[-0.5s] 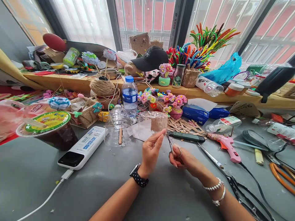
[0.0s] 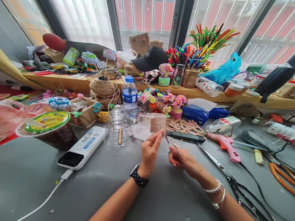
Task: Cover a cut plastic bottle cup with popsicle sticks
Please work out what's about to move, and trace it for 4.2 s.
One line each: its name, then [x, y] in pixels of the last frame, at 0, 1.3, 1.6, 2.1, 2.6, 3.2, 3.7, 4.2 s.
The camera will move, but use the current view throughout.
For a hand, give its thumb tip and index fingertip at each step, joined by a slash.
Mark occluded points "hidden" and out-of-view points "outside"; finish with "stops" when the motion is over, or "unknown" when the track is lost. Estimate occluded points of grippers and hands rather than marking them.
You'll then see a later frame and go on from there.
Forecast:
left hand: [161, 136]/[164, 131] [155, 132]/[159, 129] stops
right hand: [169, 145]/[175, 166] [164, 151]/[168, 164] [166, 151]/[170, 159] [161, 154]/[169, 164] [164, 152]/[167, 170] [167, 151]/[168, 171] stops

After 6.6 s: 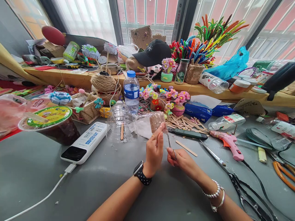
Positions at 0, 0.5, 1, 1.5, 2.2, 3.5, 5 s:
left hand: [162, 135]/[165, 124] [163, 135]/[165, 124] [159, 133]/[163, 124] [155, 130]/[160, 122] stops

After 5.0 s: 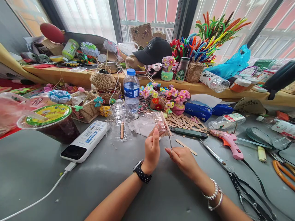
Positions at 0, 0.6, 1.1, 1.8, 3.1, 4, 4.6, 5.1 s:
clear plastic bottle cup with popsicle sticks: [153, 125] [155, 125] [155, 125] [153, 125] [161, 127] [163, 132] [166, 129] [167, 128]
small metal scissors: [171, 144] [172, 143] [171, 144] [170, 145] [193, 145] [196, 144] [192, 143] [192, 143]
wooden popsicle stick: [186, 147] [186, 147] [186, 147] [186, 147] [186, 147] [186, 147] [186, 147] [197, 136]
left hand: [157, 130]/[164, 124] [156, 131]/[162, 123] [156, 131]/[164, 124] [158, 132]/[163, 124] [144, 119]/[153, 118] [152, 123]/[160, 120] [150, 122]/[157, 120] [151, 121]/[161, 121]
right hand: [167, 149]/[175, 162] [170, 147]/[175, 154] [166, 149]/[173, 157] [166, 148]/[174, 164] [181, 147]/[188, 153] [200, 143]/[197, 139] [190, 149]/[190, 150] [194, 137]/[196, 142]

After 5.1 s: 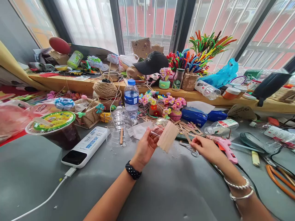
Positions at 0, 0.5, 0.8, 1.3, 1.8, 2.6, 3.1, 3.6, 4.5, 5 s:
clear plastic bottle cup with popsicle sticks: [164, 134] [171, 144] [170, 145] [172, 145] [174, 148] [171, 144] [170, 144] [171, 143] [171, 142] [173, 149]
wooden popsicle stick: [189, 140] [180, 137] [177, 137] [175, 137] [174, 141] [170, 140] [170, 141] [170, 141] [169, 139] [171, 145]
left hand: [150, 127]/[159, 127] [162, 133]/[172, 136] [175, 146]/[175, 137] [174, 144]/[175, 136] [170, 142]/[175, 138] [168, 139]/[172, 137] [168, 139]/[173, 137] [169, 142]/[173, 137] [167, 140]/[171, 136] [169, 145]/[174, 142]
right hand: [190, 143]/[192, 147] [176, 141]/[177, 143] [175, 141]/[177, 142] [183, 135]/[184, 131] [184, 137]/[185, 138] [181, 139]/[182, 141] [181, 139]/[182, 143] [181, 138]/[182, 141] [180, 145]/[185, 130] [176, 164]/[173, 134]

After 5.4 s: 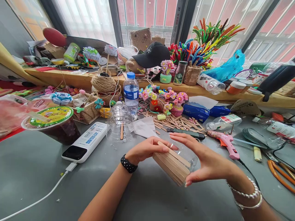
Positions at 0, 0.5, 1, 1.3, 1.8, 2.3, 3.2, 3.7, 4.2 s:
wooden popsicle stick: [174, 154] [173, 153] [175, 150] [175, 149] [177, 152] [180, 160] [180, 164] [180, 163] [180, 161]
left hand: [170, 151]/[177, 150] [169, 145]/[175, 146] [169, 142]/[172, 144] [169, 138]/[172, 142] [170, 137]/[173, 143] [174, 144]/[170, 152] [177, 150]/[179, 149] [176, 148]/[176, 150] [176, 147]/[177, 148]
right hand: [187, 184]/[173, 138] [181, 180]/[166, 143] [182, 171]/[170, 139] [181, 169]/[170, 139] [183, 175]/[170, 141] [186, 190]/[172, 139] [185, 197]/[171, 142] [187, 195]/[171, 139] [187, 186]/[172, 138]

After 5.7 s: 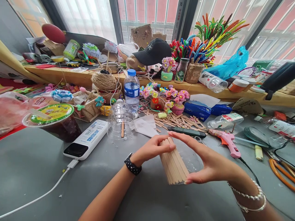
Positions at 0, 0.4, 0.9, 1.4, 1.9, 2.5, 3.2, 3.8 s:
clear plastic bottle cup with popsicle sticks: [179, 161] [168, 133] [164, 130] [178, 145] [181, 162] stops
wooden popsicle stick: [180, 159] [167, 130] [163, 128] [175, 141] [182, 159] [181, 162] stops
left hand: [176, 146]/[171, 149] [162, 128]/[160, 134] [157, 127]/[157, 132] [168, 133]/[166, 137] [178, 147]/[173, 151] [177, 148]/[176, 150] stops
right hand: [187, 181]/[175, 134] [195, 132]/[192, 117] [180, 142]/[178, 123] [187, 169]/[184, 124] unknown

